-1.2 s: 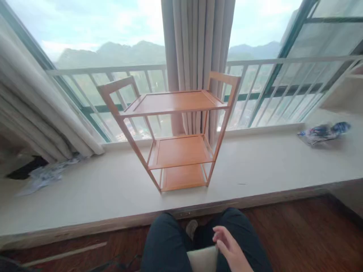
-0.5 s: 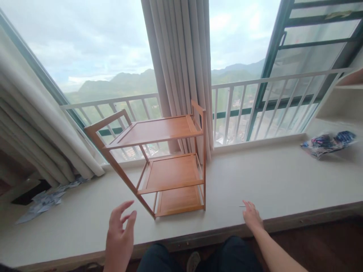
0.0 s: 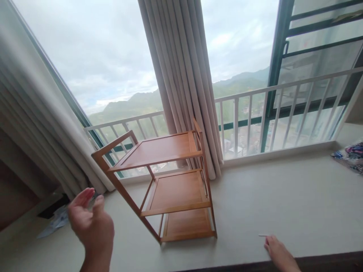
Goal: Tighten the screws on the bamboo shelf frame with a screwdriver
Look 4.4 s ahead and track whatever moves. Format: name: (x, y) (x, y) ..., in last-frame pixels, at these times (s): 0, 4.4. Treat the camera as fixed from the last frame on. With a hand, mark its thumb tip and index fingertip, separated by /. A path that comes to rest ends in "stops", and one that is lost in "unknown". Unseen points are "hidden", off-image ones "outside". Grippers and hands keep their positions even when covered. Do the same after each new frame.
small metal screwdriver: (264, 236) (194, 237)
left hand: (101, 196)/(89, 191) (169, 241)/(175, 269)
right hand: (266, 243)/(264, 246) outside

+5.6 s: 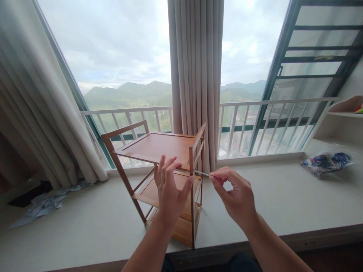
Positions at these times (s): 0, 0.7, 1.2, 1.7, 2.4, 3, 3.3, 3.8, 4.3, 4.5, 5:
right hand: (213, 175)/(211, 180) (212, 176)/(208, 177) (210, 175)/(208, 179) (210, 175)/(212, 182) (208, 169)/(217, 185) (204, 175)/(221, 182) (203, 175)/(219, 184) (203, 173)/(221, 185) (203, 168)/(214, 185) (210, 168)/(207, 180) (210, 178)/(205, 176)

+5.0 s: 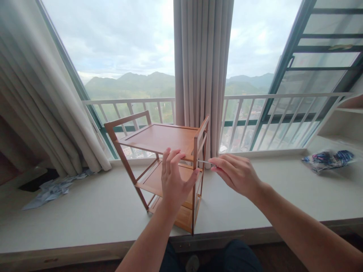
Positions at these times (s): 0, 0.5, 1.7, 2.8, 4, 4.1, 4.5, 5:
three-tier bamboo shelf: (167, 172) (167, 173) (167, 175) (166, 173) (175, 170) stops
small metal screwdriver: (206, 162) (207, 162) (207, 162) (222, 144) (222, 140) (220, 139) (218, 138) (218, 137)
left hand: (196, 168)/(184, 156) (196, 168)/(185, 156) (196, 168)/(184, 156) (193, 169)/(182, 159) (175, 171)/(165, 157) stops
right hand: (213, 168)/(208, 166) (212, 165)/(213, 170) (211, 164)/(214, 172) (229, 142)/(228, 154) (226, 140)/(228, 151) (224, 139)/(227, 150) (222, 138)/(225, 149) (221, 137)/(223, 145)

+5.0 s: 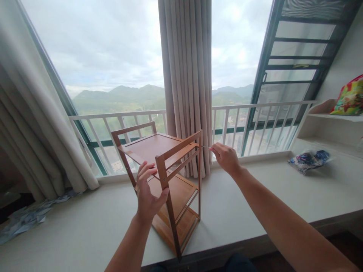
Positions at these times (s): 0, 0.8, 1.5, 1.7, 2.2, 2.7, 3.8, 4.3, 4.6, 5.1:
small metal screwdriver: (207, 147) (207, 148) (207, 148) (207, 148) (207, 149) (209, 150) (210, 150) (201, 198) (183, 234) (181, 237)
right hand: (210, 148)/(213, 155) (210, 149)/(212, 155) (209, 149)/(214, 156) (209, 149)/(214, 157) (211, 152)/(214, 158) (212, 151)/(216, 158) (213, 152)/(216, 159) (202, 199)/(209, 211) (186, 235)/(189, 250) (184, 240)/(188, 256)

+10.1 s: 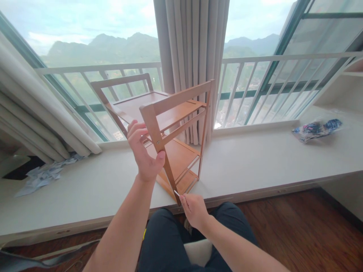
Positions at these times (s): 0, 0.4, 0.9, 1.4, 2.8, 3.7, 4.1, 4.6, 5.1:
three-tier bamboo shelf: (162, 142) (163, 142) (164, 143) (165, 143) (170, 143) (175, 139) stops
small metal screwdriver: (178, 194) (207, 163) (205, 159) (206, 158) (186, 208) stops
right hand: (181, 196)/(182, 208) (209, 163)/(209, 175) (209, 160)/(209, 168) (209, 159)/(211, 169) (189, 209)/(189, 219) (186, 208)/(185, 219) stops

